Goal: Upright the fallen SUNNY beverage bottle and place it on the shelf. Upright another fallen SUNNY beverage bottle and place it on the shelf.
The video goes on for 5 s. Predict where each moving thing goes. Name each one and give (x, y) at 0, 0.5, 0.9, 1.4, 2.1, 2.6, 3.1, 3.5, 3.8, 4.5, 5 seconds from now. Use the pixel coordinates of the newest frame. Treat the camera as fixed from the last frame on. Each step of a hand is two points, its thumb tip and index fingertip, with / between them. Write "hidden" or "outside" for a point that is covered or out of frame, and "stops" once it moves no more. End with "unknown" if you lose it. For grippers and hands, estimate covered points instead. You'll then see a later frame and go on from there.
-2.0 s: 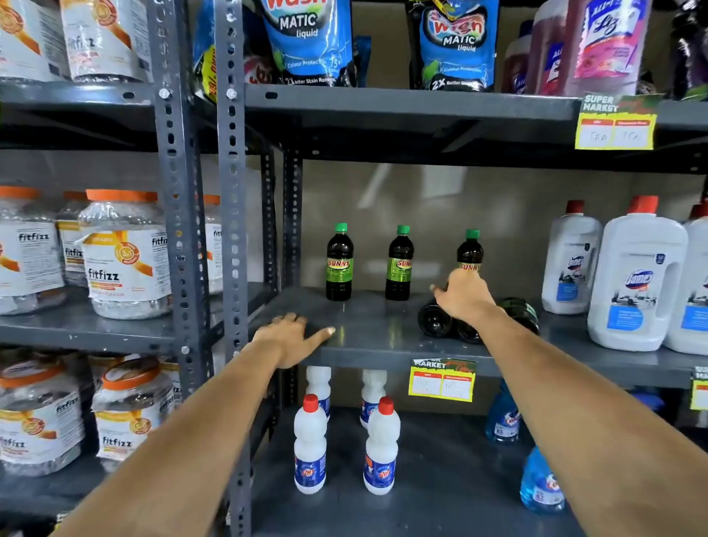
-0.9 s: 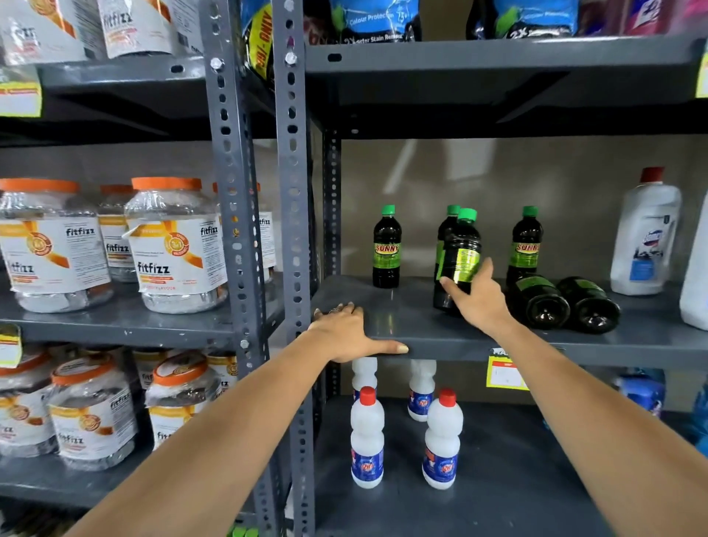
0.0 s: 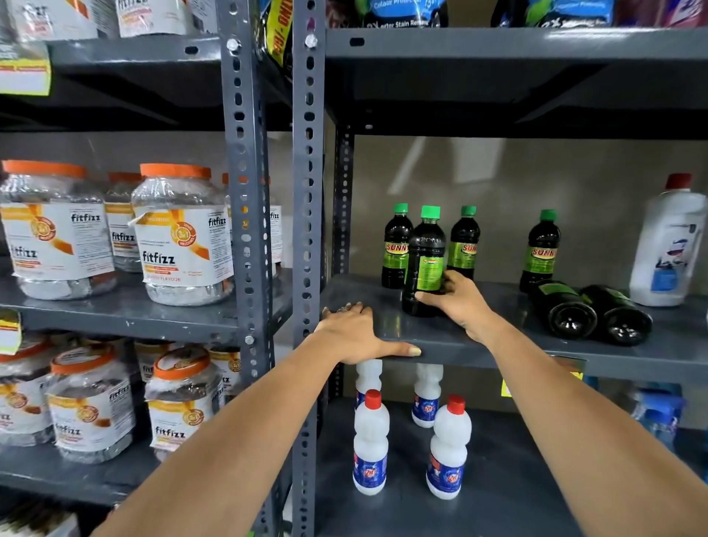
dark SUNNY bottle with green cap: (425, 262) (421, 262) (417, 263) (413, 263) (405, 262) stops
dark SUNNY bottle with green cap: (563, 309) (563, 309) (563, 309) (563, 309) (563, 309) (560, 307) (532, 281) (510, 267) (503, 267) (495, 266) (496, 265)
left hand: (418, 351)/(370, 306) (418, 349)/(366, 306) (420, 350)/(370, 305) (418, 350)/(368, 308) (416, 351)/(386, 323) (492, 355)/(459, 313) (503, 351)/(447, 316) stops
right hand: (416, 298)/(427, 276) (415, 309)/(422, 272) (412, 303)/(424, 274) (412, 301)/(421, 277) (487, 259)/(489, 257) (529, 289)/(567, 281) (508, 274)/(547, 271) (481, 290)/(519, 260) (483, 294)/(514, 261) (481, 294)/(496, 270) (480, 292)/(506, 265)

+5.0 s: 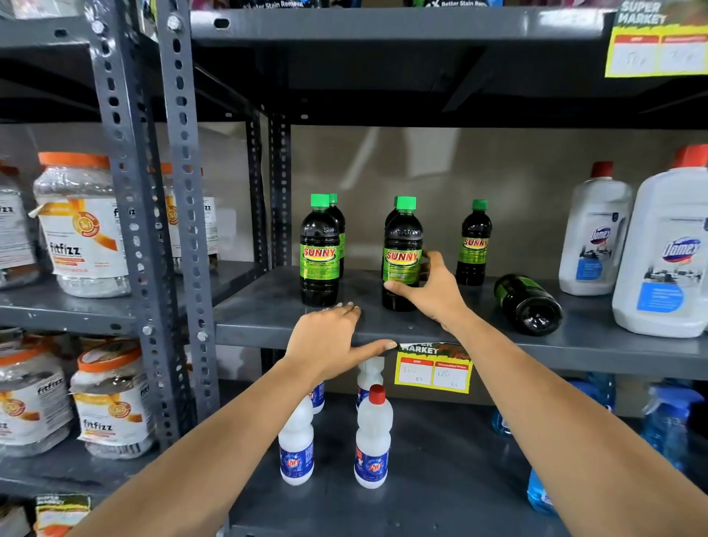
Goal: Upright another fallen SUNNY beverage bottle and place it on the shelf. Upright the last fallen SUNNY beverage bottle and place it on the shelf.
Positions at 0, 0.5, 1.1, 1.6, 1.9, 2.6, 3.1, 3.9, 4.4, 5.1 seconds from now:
dark SUNNY bottle with green cap: (403, 255) (403, 256) (403, 256) (403, 256) (403, 256) (403, 256) (403, 256) (412, 260) stops
dark SUNNY bottle with green cap: (528, 303) (528, 305) (512, 260) (500, 260) (498, 260) (493, 260) (494, 259) (507, 266) stops
left hand: (389, 339)/(355, 307) (450, 353)/(429, 318) (446, 337)/(434, 308) (448, 336)/(433, 306) (448, 336)/(433, 307) (448, 337)/(433, 308) (417, 295)/(381, 278) (429, 304)/(403, 293) (427, 309)/(397, 290) (309, 342)/(277, 296)
right hand: (386, 281)/(420, 255) (485, 276)/(535, 278) (493, 260)/(531, 246) (485, 288)/(514, 253) (482, 288)/(510, 256) (472, 289)/(497, 270) (477, 294)/(498, 279) (488, 301)/(512, 286) (492, 296)/(550, 266) (316, 285)/(339, 266)

